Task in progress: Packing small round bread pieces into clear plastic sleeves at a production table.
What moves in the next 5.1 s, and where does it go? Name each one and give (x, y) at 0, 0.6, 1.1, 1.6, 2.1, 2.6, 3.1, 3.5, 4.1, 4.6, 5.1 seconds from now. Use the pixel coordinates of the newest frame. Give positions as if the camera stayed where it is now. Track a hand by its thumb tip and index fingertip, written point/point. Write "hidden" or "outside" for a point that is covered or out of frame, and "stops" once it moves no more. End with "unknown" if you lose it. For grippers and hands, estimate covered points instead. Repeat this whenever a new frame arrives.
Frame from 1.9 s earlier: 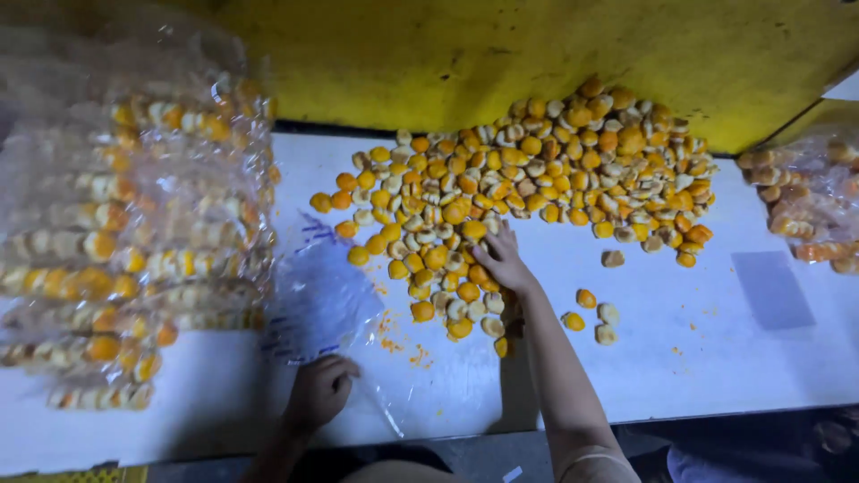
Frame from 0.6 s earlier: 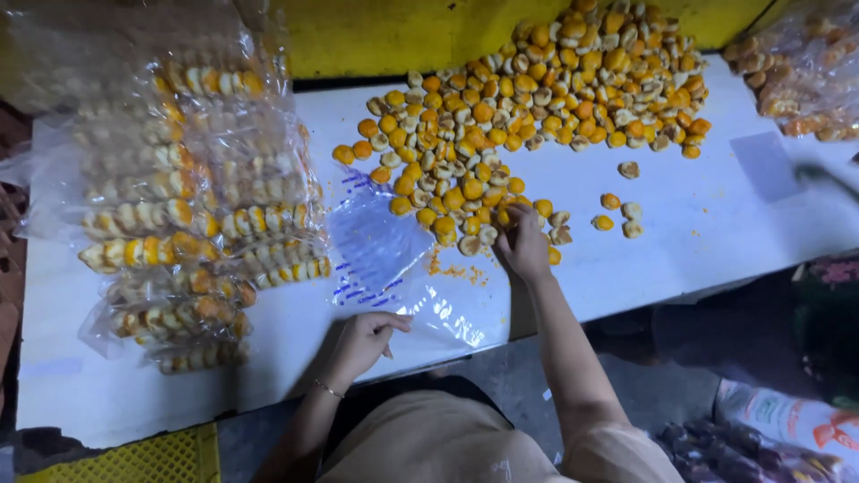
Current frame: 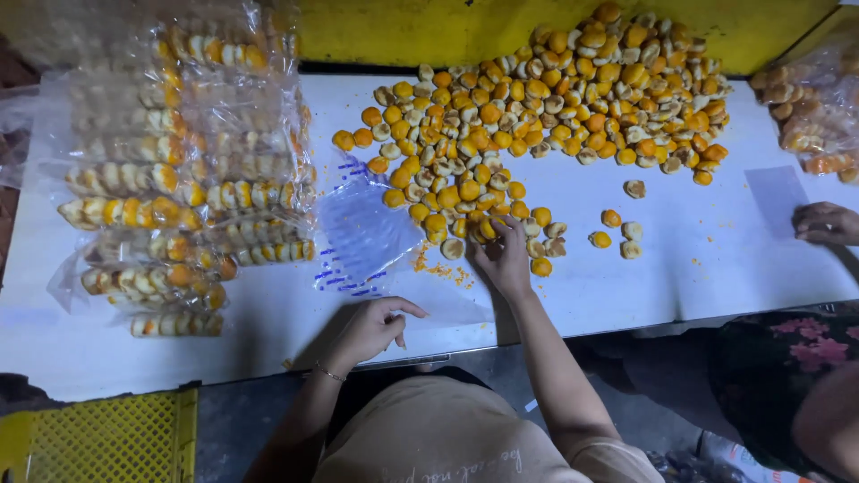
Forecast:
clear plastic sleeve: (450, 314) (450, 298) (442, 298) (378, 341) (380, 306) (397, 311) (336, 310) (262, 271) stops
clear plastic sleeve: hidden hidden hidden hidden hidden hidden hidden hidden (363, 254) (431, 285) (411, 297)
stack of round orange bread pieces: (489, 229) (457, 244) (416, 286) (368, 336) (374, 312) (395, 314) (335, 310) (258, 272) stops
left hand: (399, 320)/(422, 314) (423, 306)/(431, 306) (438, 293)/(453, 275) (356, 299)/(361, 303) (354, 275)/(368, 278) (389, 268)/(391, 263) (286, 279)/(288, 277) (288, 310)/(285, 291) (363, 254)/(369, 241) (402, 293)/(413, 276) (378, 301)/(388, 283)
right hand: (475, 244)/(495, 221) (455, 271)/(475, 219) (444, 305)/(442, 306) (366, 375)/(354, 314) (417, 295)/(427, 264) (415, 289)/(403, 269) (334, 299)/(346, 295) (275, 265)/(269, 239) (378, 256)/(380, 246) (474, 281)/(463, 273) (505, 216)/(516, 199)

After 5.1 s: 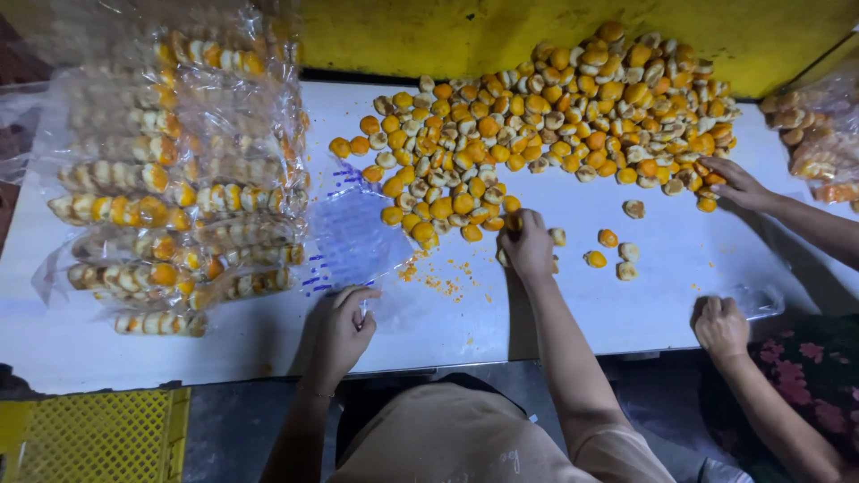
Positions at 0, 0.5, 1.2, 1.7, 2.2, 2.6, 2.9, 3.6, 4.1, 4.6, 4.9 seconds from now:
clear plastic sleeve: (400, 311) (376, 340) (405, 317) (405, 316) (405, 306) (367, 307) (358, 309) (296, 353) (240, 264) (256, 260) (256, 260)
clear plastic sleeve: hidden hidden hidden hidden hidden hidden hidden hidden hidden (364, 266) (402, 316)
stack of round orange bread pieces: (513, 224) (526, 206) (413, 304) (402, 317) (400, 316) (359, 315) (349, 316) (289, 359) (234, 264) (256, 260) (256, 260)
left hand: (367, 314)/(378, 296) (326, 329)/(350, 318) (416, 295)/(438, 290) (392, 299)/(403, 288) (389, 278)/(390, 286) (337, 278)/(358, 283) (332, 273)/(349, 281) (301, 354)/(310, 327) (346, 287)/(343, 280) (375, 271)/(372, 246) (385, 290)/(388, 285)
right hand: (503, 233)/(515, 216) (516, 213)/(537, 195) (424, 319)/(410, 295) (406, 353)/(399, 293) (434, 297)/(440, 276) (407, 241)/(409, 234) (413, 276)/(413, 269) (295, 385)/(272, 337) (369, 325)/(369, 301) (376, 257)/(374, 253) (401, 296)/(396, 296)

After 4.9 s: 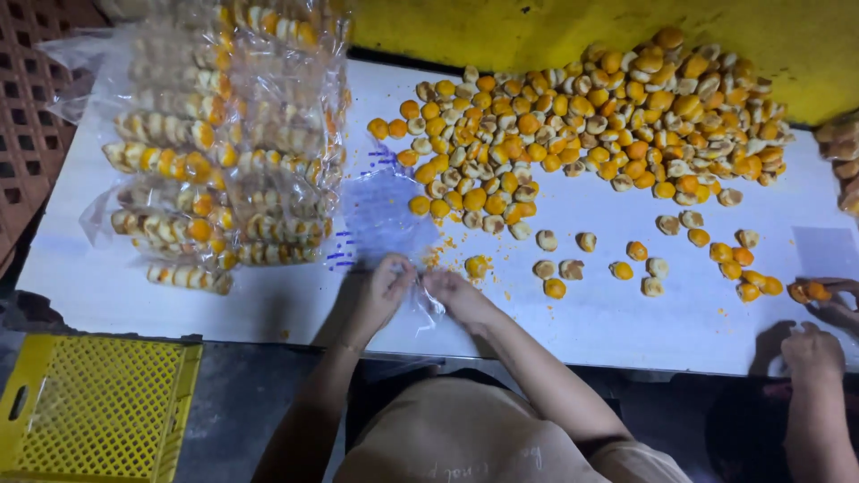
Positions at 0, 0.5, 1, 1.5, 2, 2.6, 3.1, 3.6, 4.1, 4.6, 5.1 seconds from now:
clear plastic sleeve: (421, 303) (410, 316) (379, 321) (419, 309) (443, 313) (452, 331) (426, 307) (372, 280) (357, 298) (336, 306) (282, 188)
stack of round orange bread pieces: hidden hidden (545, 237) (522, 236) (458, 279) (449, 333) (421, 311) (363, 284) (357, 298) hidden hidden
left hand: (409, 275)/(412, 270) (379, 293)/(400, 289) (347, 291)/(370, 293) (389, 285)/(407, 283) (450, 282)/(455, 269) (459, 300)/(461, 298) (430, 265)/(427, 277) (353, 241)/(365, 248) (354, 252)/(358, 251) (302, 303)/(305, 301) (288, 196)/(277, 177)
right hand: (421, 283)/(417, 283) (477, 272)/(482, 260) (537, 243)/(554, 226) (513, 239)/(525, 218) (456, 298)/(453, 265) (467, 359)/(463, 305) (447, 288)/(457, 275) (466, 225)/(488, 221) (343, 269)/(334, 263) (318, 342)/(289, 296) (394, 319)/(390, 293)

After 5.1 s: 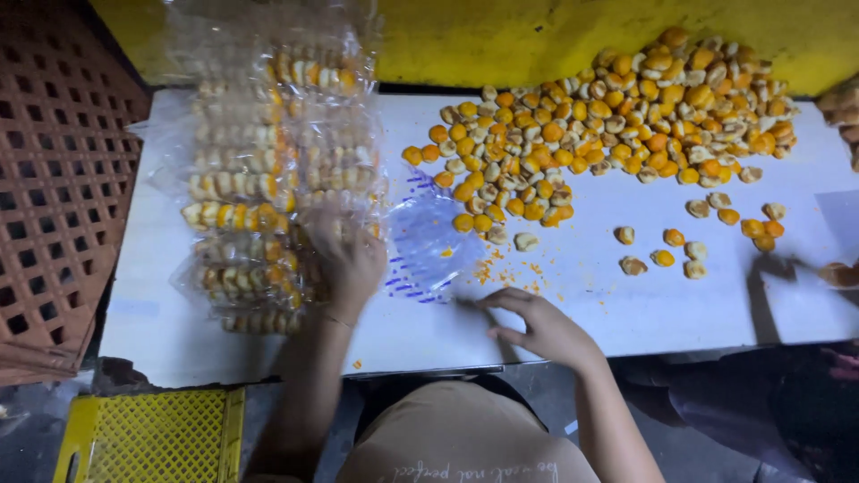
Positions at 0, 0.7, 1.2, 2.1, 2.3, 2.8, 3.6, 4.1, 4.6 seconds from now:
clear plastic sleeve: hidden (470, 297) (459, 330) (445, 324) (454, 313) (478, 287) (466, 304) (427, 297) (439, 310)
stack of round orange bread pieces: hidden hidden (544, 217) (520, 203) (499, 228) (484, 260) (459, 312) (419, 308) (439, 313)
left hand: (362, 229)/(356, 213) (465, 260)/(468, 262) (447, 289)/(460, 288) (413, 301)/(432, 300) (420, 294)/(437, 287) (522, 315)/(542, 288) (462, 278)/(474, 286) (411, 273)/(421, 275) (443, 269)/(436, 271)
right hand: (485, 331)/(475, 307) (483, 279)/(498, 285) (541, 224)/(561, 200) (512, 207)/(527, 187) (494, 243)/(504, 215) (478, 303)/(461, 274) (524, 269)/(526, 261) (490, 219)/(493, 204) (444, 289)/(434, 284)

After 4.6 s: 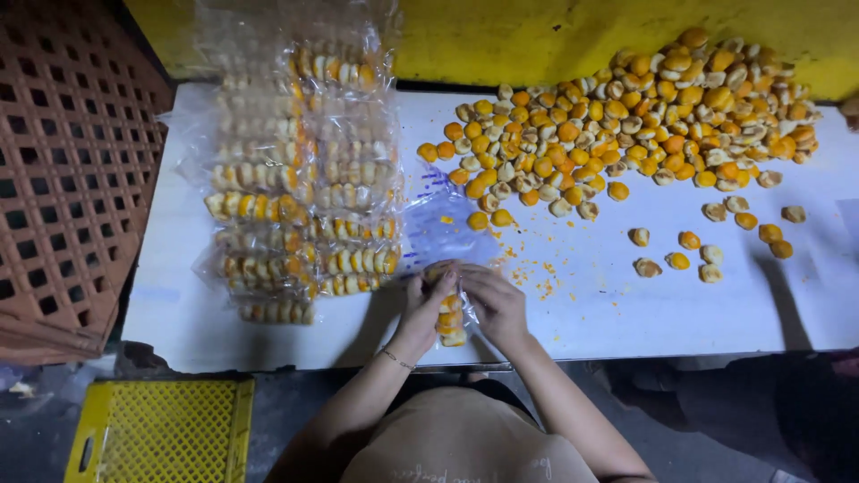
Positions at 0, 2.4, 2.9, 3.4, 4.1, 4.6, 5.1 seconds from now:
clear plastic sleeve: (450, 309) (353, 192) stops
clear plastic sleeve: hidden hidden hidden hidden (453, 263) (497, 322) (529, 341)
stack of round orange bread pieces: (450, 311) (353, 192) stops
left hand: (456, 267)/(449, 270) outside unknown
right hand: (457, 286)/(448, 282) (591, 118)/(599, 101) (549, 120)/(552, 106) (468, 118)/(463, 103) (469, 200)/(474, 183) (495, 289)/(501, 303) (600, 278)/(608, 262)

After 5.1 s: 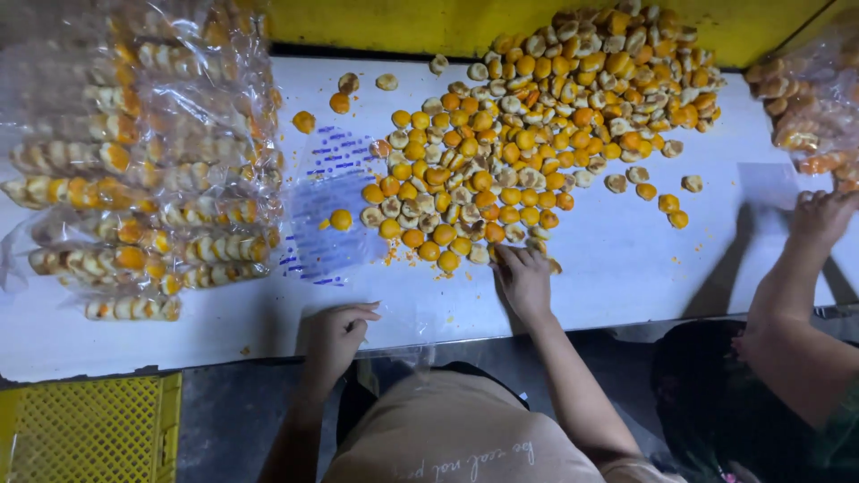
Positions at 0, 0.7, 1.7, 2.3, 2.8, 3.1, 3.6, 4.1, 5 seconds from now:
clear plastic sleeve: (409, 329) (401, 324) (428, 298) (391, 315) (405, 322) (380, 317) (348, 310) (274, 287) (186, 82)
stack of round orange bread pieces: hidden (449, 258) hidden (384, 323) (404, 330) (371, 325) (345, 310) (273, 290) (186, 82)
left hand: (361, 319)/(379, 317) (345, 314)/(367, 313) (442, 285)/(454, 273) (366, 295)/(387, 298) (389, 289)/(394, 294) (350, 287)/(368, 290) (325, 267)/(335, 269) (268, 282)/(274, 271) (331, 252)/(339, 252)
right hand: (493, 259)/(499, 242) (438, 269)/(451, 253) (419, 306)/(409, 273) (416, 307)/(409, 283) (413, 301)/(410, 288) (407, 286)/(399, 275) (338, 289)/(333, 283) (288, 315)/(249, 269) (357, 232)/(352, 215)

